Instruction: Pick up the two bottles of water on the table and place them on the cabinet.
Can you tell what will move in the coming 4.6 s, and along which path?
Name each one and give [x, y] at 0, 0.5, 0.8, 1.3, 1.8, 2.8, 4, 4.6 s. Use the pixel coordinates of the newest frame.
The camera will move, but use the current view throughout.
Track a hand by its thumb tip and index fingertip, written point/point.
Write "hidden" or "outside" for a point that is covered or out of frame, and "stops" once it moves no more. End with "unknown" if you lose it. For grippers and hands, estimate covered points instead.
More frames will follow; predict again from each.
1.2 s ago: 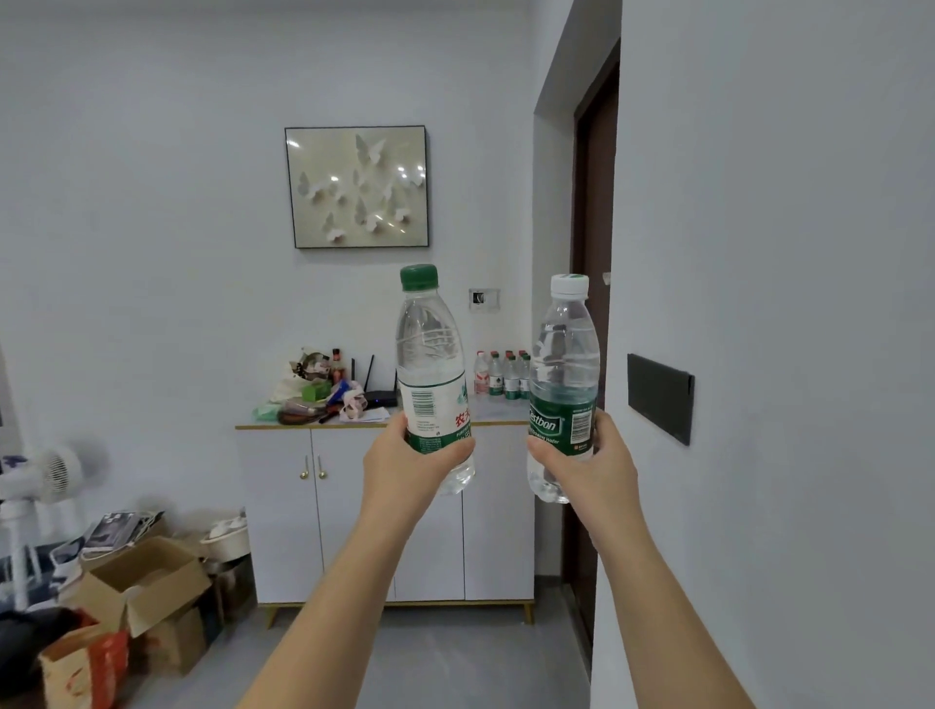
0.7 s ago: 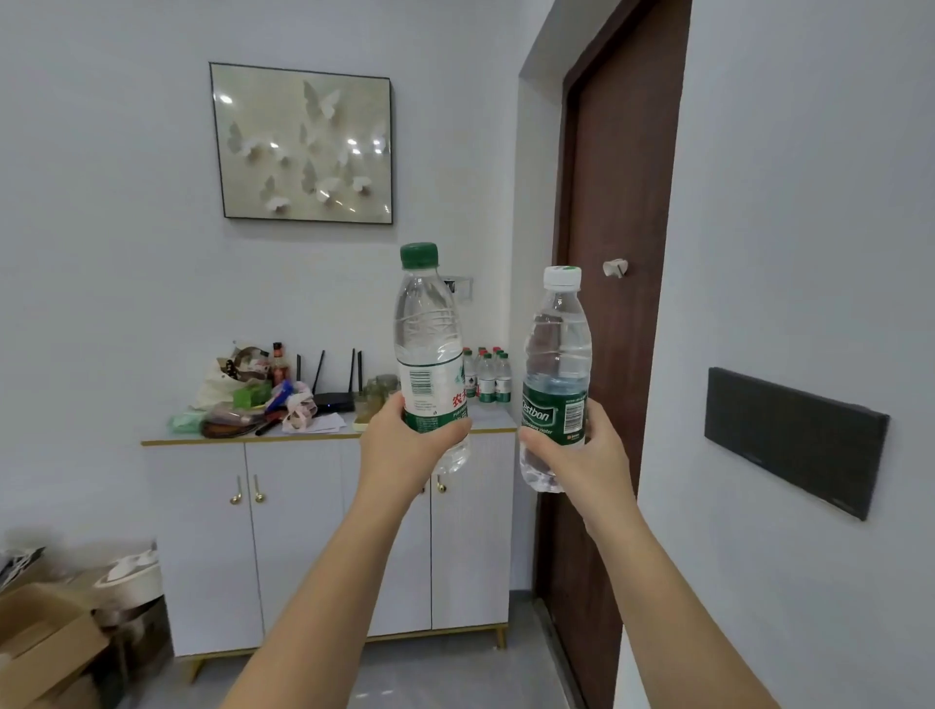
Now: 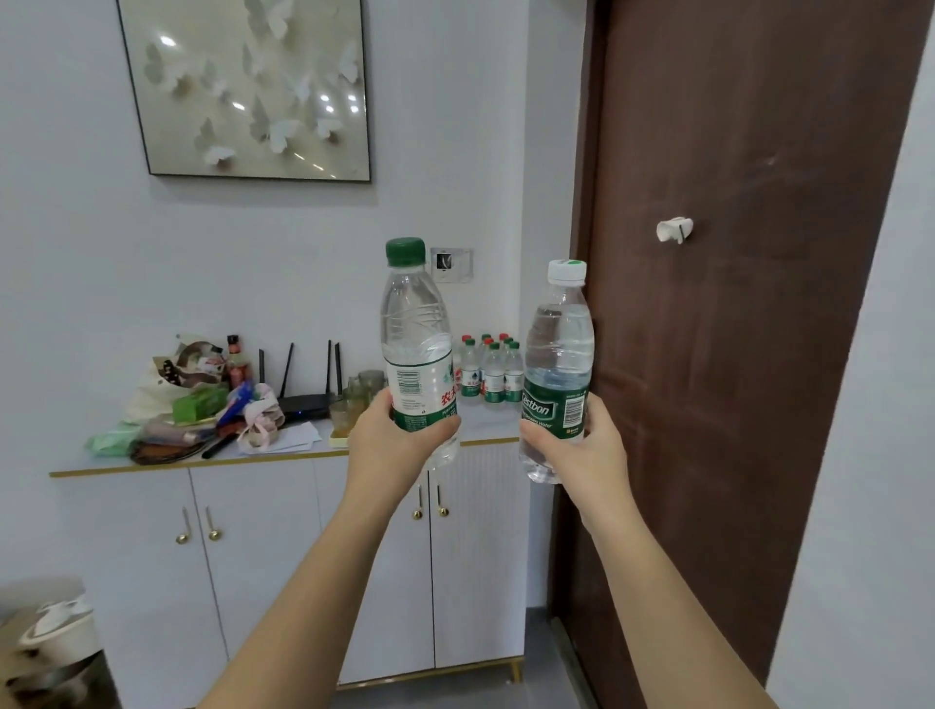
green-capped water bottle with white label: [419, 355] [454, 328] [459, 339] [450, 332] [454, 381] [456, 384] [453, 377] [453, 377]
white-capped water bottle with dark green label: [557, 373] [538, 331] [527, 343] [496, 338] [485, 381] [478, 383] [474, 374] [474, 374]
left hand: [458, 420]/[428, 389] [481, 371]/[459, 352] [482, 373]/[464, 357] [465, 357]/[453, 348] [465, 398]/[454, 393] [465, 407]/[457, 392] [469, 389]/[453, 375] [469, 385]/[457, 380]
right hand: [523, 428]/[551, 392] [514, 368]/[535, 344] [508, 373]/[527, 352] [479, 359]/[494, 346] [473, 401]/[486, 390] [473, 410]/[486, 399] [497, 396]/[523, 379] [497, 395]/[515, 384]

